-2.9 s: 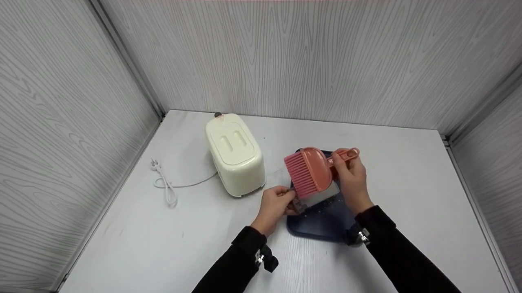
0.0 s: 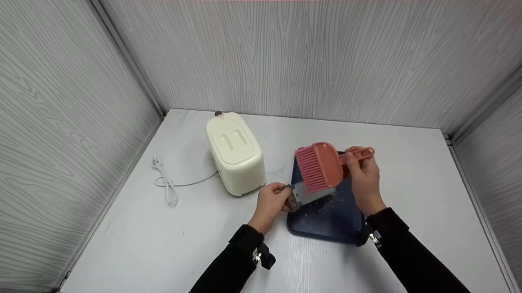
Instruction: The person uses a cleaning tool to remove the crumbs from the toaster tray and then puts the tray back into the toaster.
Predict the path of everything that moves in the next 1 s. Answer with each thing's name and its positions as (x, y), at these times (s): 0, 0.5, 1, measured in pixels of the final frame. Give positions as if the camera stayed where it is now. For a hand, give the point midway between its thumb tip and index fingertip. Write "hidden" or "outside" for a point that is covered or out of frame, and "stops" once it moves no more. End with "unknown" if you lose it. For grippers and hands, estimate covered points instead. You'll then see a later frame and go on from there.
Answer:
orange hand brush with pink bristles: (329, 164) (315, 172) (319, 174)
metal toaster crumb tray: (309, 195) (308, 201) (293, 202)
right hand: (344, 149) (331, 155) (331, 156)

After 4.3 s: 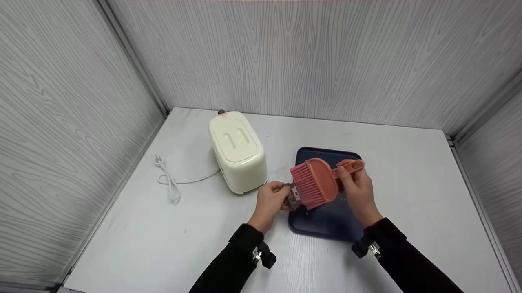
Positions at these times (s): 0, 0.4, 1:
orange hand brush with pink bristles: (322, 181) (335, 178) (347, 177)
metal toaster crumb tray: (294, 196) (304, 191) (308, 189)
right hand: (336, 163) (347, 163) (357, 162)

